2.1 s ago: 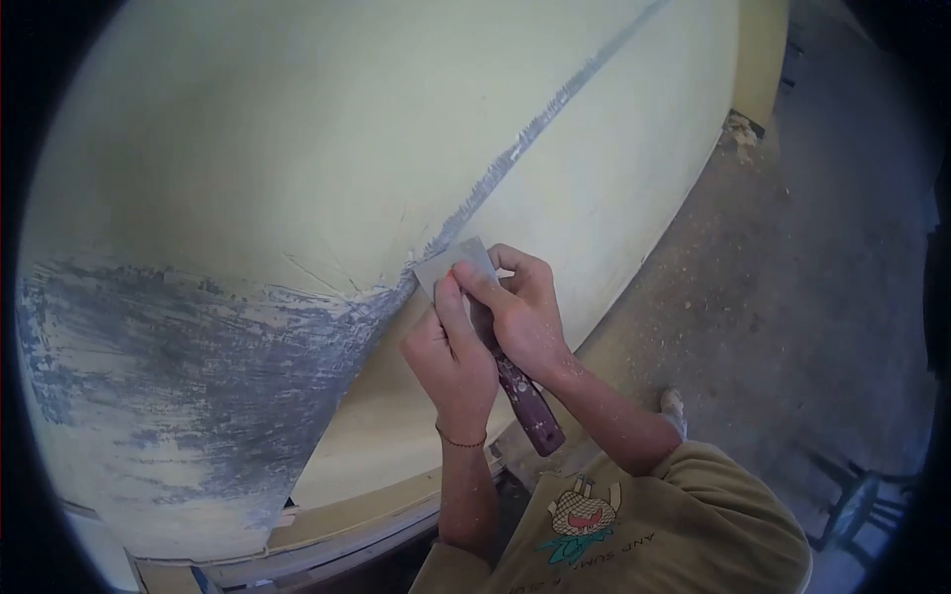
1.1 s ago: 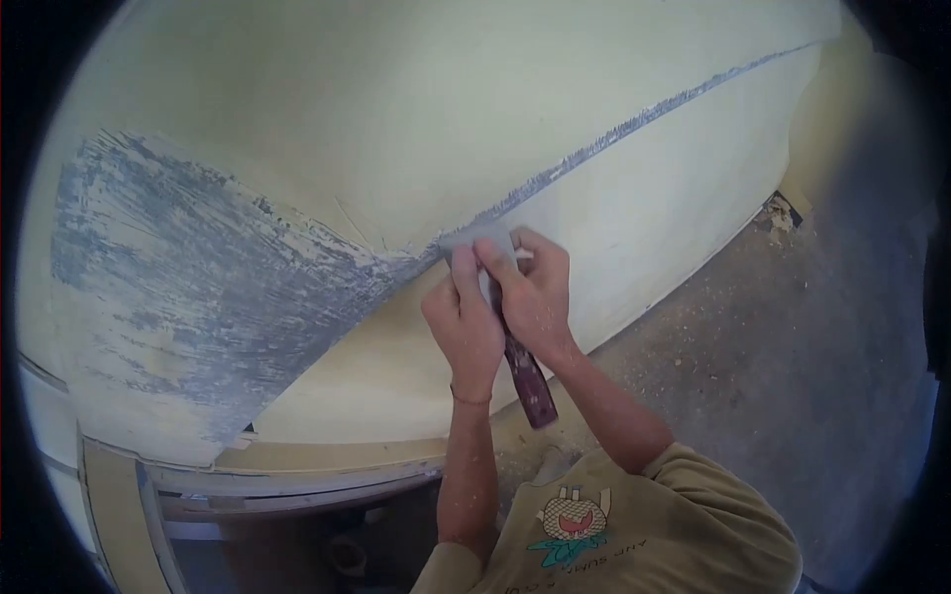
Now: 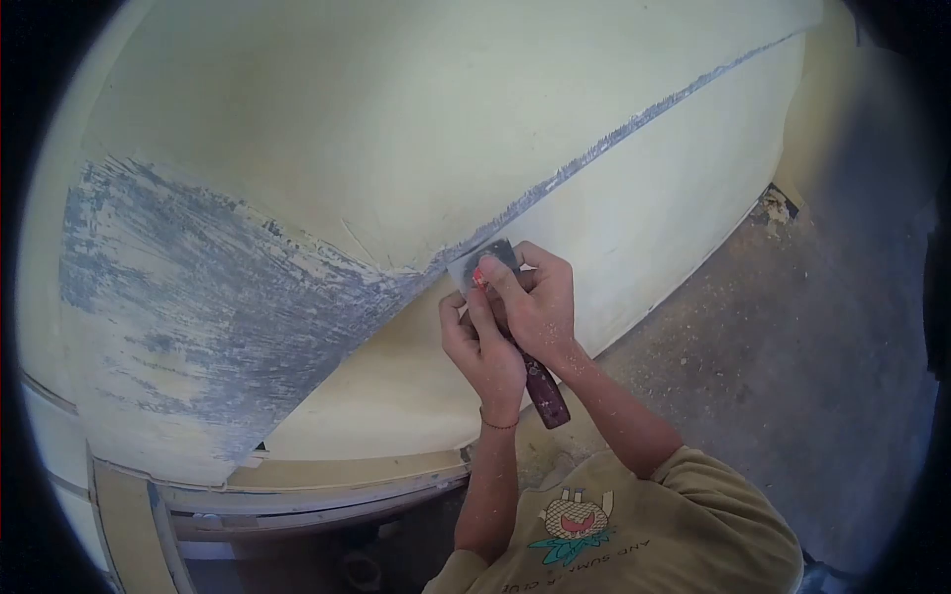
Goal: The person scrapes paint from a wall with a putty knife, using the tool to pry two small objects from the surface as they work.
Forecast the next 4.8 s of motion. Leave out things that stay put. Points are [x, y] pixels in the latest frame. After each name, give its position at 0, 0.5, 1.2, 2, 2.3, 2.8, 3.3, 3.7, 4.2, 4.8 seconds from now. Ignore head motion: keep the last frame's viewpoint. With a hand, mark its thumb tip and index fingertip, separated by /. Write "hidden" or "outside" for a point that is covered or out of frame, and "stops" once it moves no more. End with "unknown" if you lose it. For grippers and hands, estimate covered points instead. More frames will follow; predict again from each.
metal putty knife with maroon handle: [514, 327] [495, 322] [502, 323] [495, 343] [486, 340] [471, 352] [468, 366] [505, 415] [642, 453] [733, 514]
left hand: [469, 284]/[493, 309] [439, 284]/[465, 312] [440, 273]/[471, 289] [438, 269]/[464, 280] [428, 272]/[454, 284] [413, 287]/[441, 297] [417, 287]/[434, 298] [437, 366]/[464, 371] [618, 450]/[615, 441] [373, 275]/[278, 338]
right hand: [487, 266]/[493, 284] [466, 261]/[473, 280] [467, 258]/[476, 282] [464, 258]/[473, 282] [456, 262]/[467, 285] [446, 271]/[460, 297] [441, 287]/[442, 304] [504, 393]/[522, 384] [649, 478]/[647, 475] [721, 508]/[721, 514]

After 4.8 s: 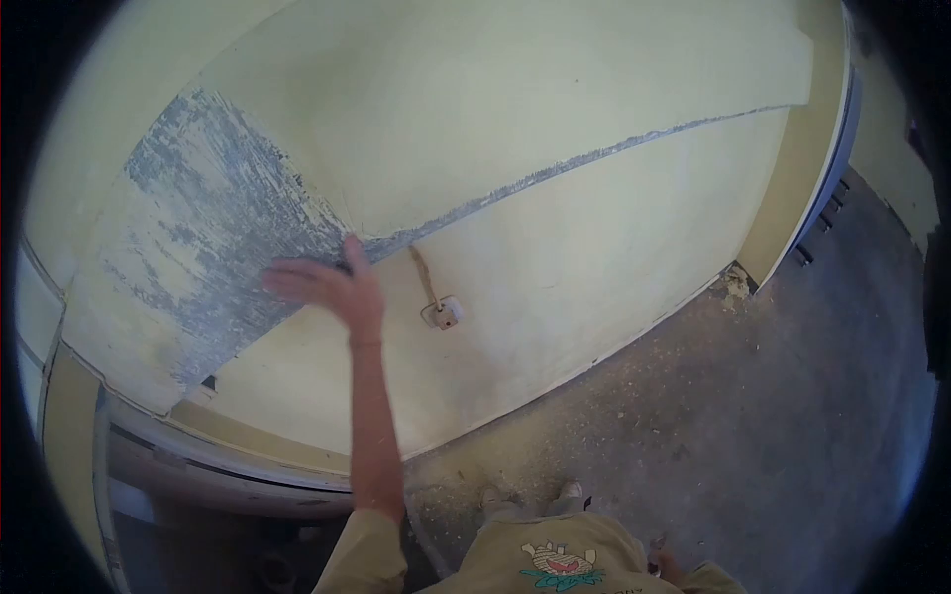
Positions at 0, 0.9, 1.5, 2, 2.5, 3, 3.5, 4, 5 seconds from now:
metal putty knife with maroon handle: [655, 558] [468, 337] [419, 298] [419, 282] [432, 296] [444, 286] [435, 293] [437, 277] [437, 295]
left hand: [350, 235]/[272, 261] [512, 344]/[482, 344] [434, 309]/[426, 302] [434, 290]/[423, 283] [450, 307]/[441, 300] [467, 296]/[453, 292] [456, 296]/[445, 293] [459, 280]/[446, 277] [454, 303]/[448, 298]
right hand: [643, 552]/[643, 557] [488, 378]/[476, 358] [426, 329]/[423, 346] [429, 313]/[427, 331] [448, 326]/[443, 341] [462, 317]/[464, 332] [449, 320]/[444, 339] [450, 312]/[452, 331] [445, 321]/[441, 331]

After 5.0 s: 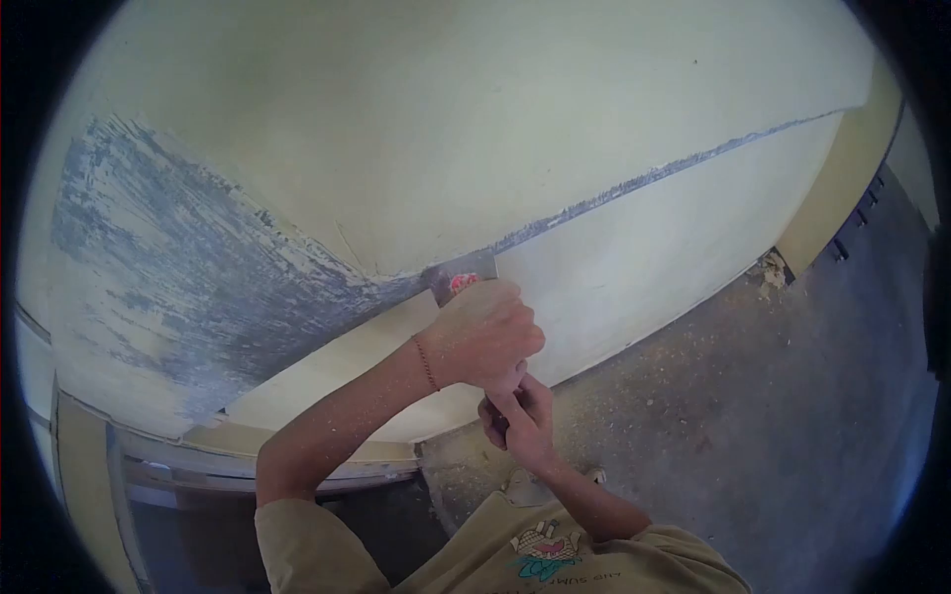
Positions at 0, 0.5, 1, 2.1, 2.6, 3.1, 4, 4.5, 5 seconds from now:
metal putty knife with maroon handle: [483, 345] [507, 296] [509, 337] [507, 340] [469, 358] [462, 357] [459, 358] [464, 348] [498, 334]
left hand: [507, 357]/[499, 350] [541, 320]/[526, 316] [538, 351]/[523, 348] [504, 328]/[520, 335] [476, 375]/[477, 373] [459, 389]/[440, 330] [462, 389]/[455, 327] [465, 388]/[454, 323] [500, 373]/[498, 304]
right hand: [495, 381]/[488, 390] [534, 345]/[531, 349] [522, 379]/[513, 376] [507, 372]/[504, 380] [488, 285]/[477, 293] [489, 276]/[475, 297] [495, 273]/[477, 296] [512, 260]/[491, 288] [536, 251]/[510, 280]

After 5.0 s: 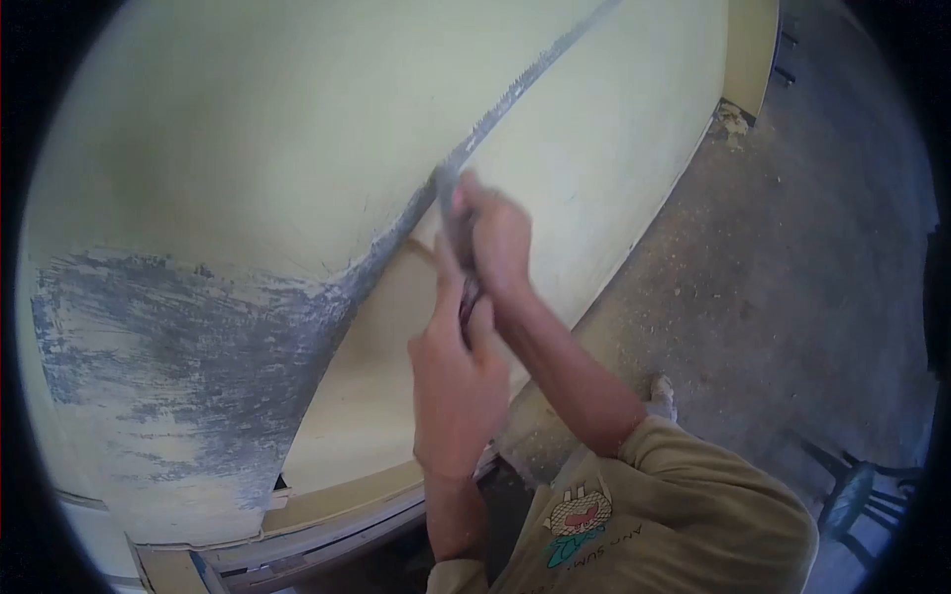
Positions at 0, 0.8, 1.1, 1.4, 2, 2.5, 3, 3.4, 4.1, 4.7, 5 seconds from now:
metal putty knife with maroon handle: [467, 273] [455, 293] [460, 294] [466, 293] [475, 268] [507, 227] [491, 259] [511, 232] [491, 265] [516, 223] [522, 220]
left hand: [483, 307]/[449, 242] [471, 324]/[438, 267] [472, 325]/[436, 273] [483, 314]/[451, 264] [500, 280]/[468, 226] [528, 256]/[488, 204] [507, 287]/[469, 235] [530, 261]/[502, 217] [518, 282]/[471, 230] [531, 259]/[486, 200] [526, 246]/[506, 179]
right hand: [466, 180]/[456, 218] [449, 204]/[441, 238] [450, 186]/[444, 226] [459, 190]/[450, 226] [470, 154]/[466, 192] [514, 134]/[498, 163] [482, 167]/[483, 192] [491, 152]/[487, 179] [485, 161]/[474, 194] [502, 134]/[491, 164] [508, 135]/[499, 165]

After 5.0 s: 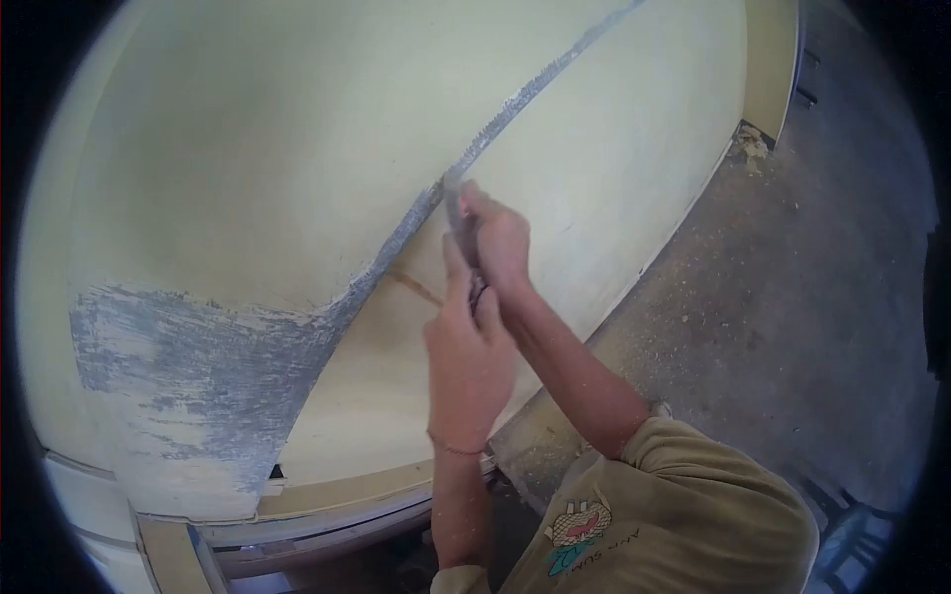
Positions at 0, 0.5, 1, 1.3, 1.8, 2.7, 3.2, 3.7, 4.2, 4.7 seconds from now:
metal putty knife with maroon handle: [474, 272] [479, 264] [471, 270] [489, 249] [470, 273] [484, 258] [483, 254] [487, 258] [483, 270] [495, 241]
left hand: [473, 297]/[455, 238] [486, 288]/[464, 234] [486, 288]/[468, 251] [497, 283]/[473, 234] [486, 293]/[456, 243] [502, 285]/[466, 240] [497, 265]/[470, 216] [512, 262]/[474, 217] [508, 280]/[472, 235] [512, 248]/[488, 204]
right hand: [471, 188]/[460, 218] [471, 182]/[465, 213] [468, 177]/[456, 211] [487, 165]/[470, 200] [471, 181]/[462, 210] [484, 182]/[470, 204] [478, 167]/[472, 200] [484, 172]/[478, 199] [479, 178]/[469, 212] [489, 152]/[483, 174]

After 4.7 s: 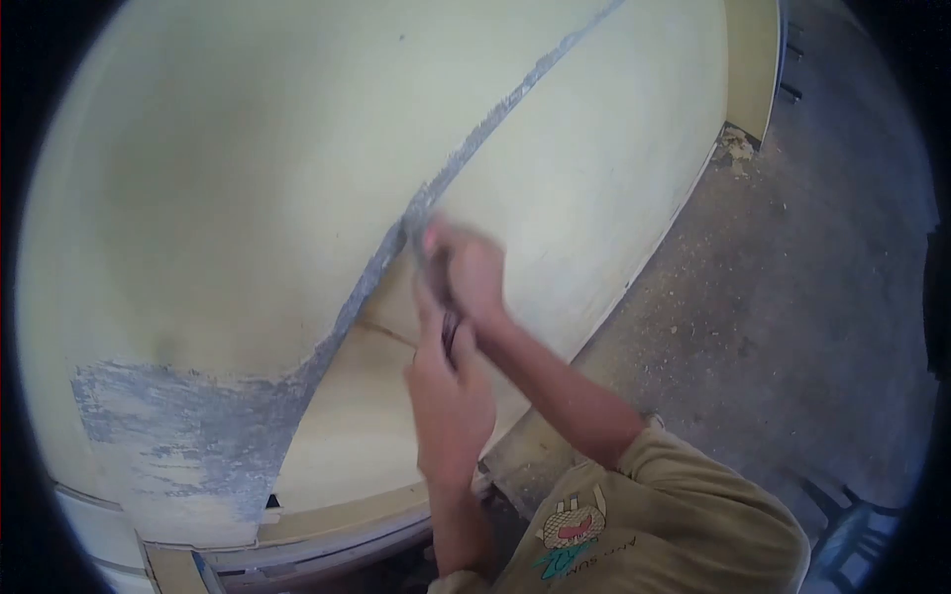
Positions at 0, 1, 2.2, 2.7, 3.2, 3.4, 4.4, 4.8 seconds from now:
metal putty knife with maroon handle: [444, 304] [473, 262] [460, 281] [469, 275] [472, 272] [464, 279] [546, 514] [609, 522]
left hand: [458, 315]/[434, 269] [485, 304]/[443, 260] [476, 306]/[438, 260] [490, 279]/[464, 244] [487, 283]/[474, 253] [486, 299]/[453, 256] [549, 518]/[549, 518] [615, 531]/[617, 525]
right hand: [434, 210]/[433, 231] [460, 182]/[451, 214] [474, 180]/[449, 189] [467, 177]/[462, 218] [477, 167]/[466, 201] [464, 186]/[464, 201] [734, 493]/[744, 487] [613, 550]/[625, 527]

